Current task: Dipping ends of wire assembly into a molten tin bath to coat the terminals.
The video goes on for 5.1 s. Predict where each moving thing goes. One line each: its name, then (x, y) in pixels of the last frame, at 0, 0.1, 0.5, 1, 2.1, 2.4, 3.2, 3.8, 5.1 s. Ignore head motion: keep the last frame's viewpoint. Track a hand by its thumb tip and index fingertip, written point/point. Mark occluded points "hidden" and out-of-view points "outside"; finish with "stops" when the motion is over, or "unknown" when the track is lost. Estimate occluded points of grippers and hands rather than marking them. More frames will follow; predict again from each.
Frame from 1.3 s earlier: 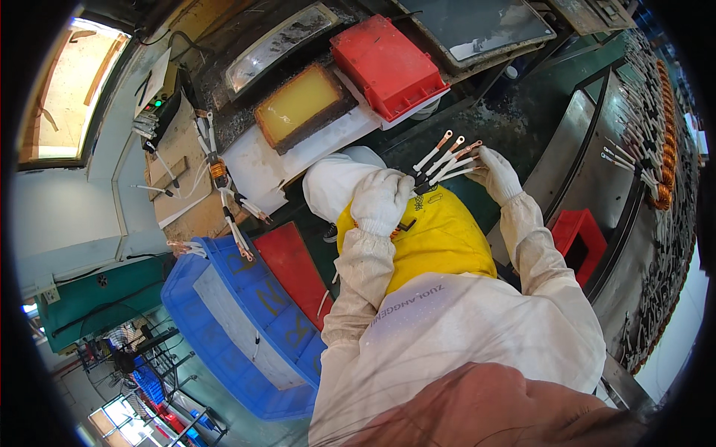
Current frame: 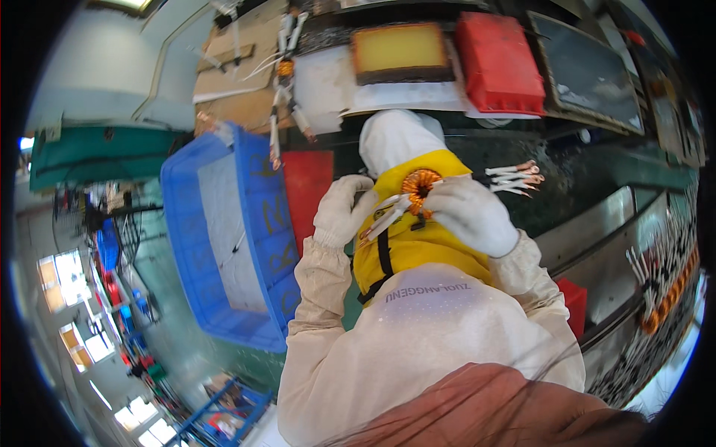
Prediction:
copper coil wire assembly with white leads: (422, 191) (417, 184) (416, 190) (419, 184) (428, 162) stops
left hand: (371, 194)/(367, 182) (365, 214)/(356, 198) (391, 224)/(385, 213) (385, 204)/(382, 194) (386, 198)/(389, 189) (325, 202)/(333, 186) (342, 187)/(340, 170) (315, 129)/(341, 147) (319, 169)/(331, 166)
right hand: (445, 216)/(436, 199) (423, 220)/(411, 202) (423, 209)/(413, 198) (426, 208)/(416, 177) (441, 179)/(418, 155) (448, 177)/(424, 153) (428, 167)/(423, 139) (431, 170)/(424, 145) (430, 163)/(426, 141)

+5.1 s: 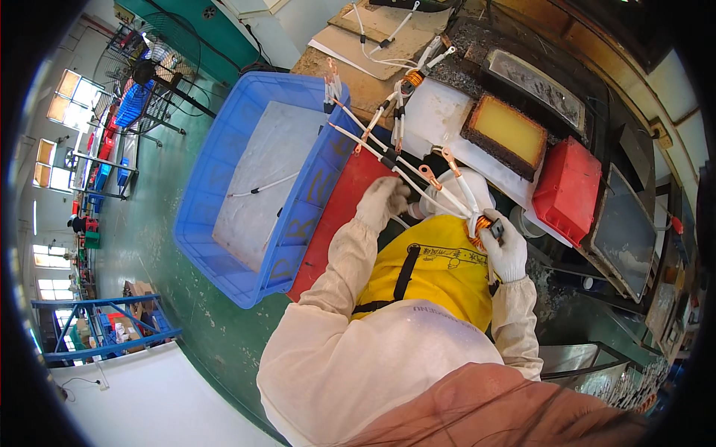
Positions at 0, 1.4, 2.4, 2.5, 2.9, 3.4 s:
left hand: (391, 177)/(400, 182) (386, 178)/(398, 189) (411, 201)/(420, 214) (415, 217)/(422, 229) (394, 198)/(406, 199) (396, 198)/(411, 196)
right hand: (485, 232)/(490, 214) (488, 231)/(493, 213) (497, 225)/(506, 205) (497, 225)/(506, 204) (499, 235)/(519, 218) (486, 241)/(512, 214)

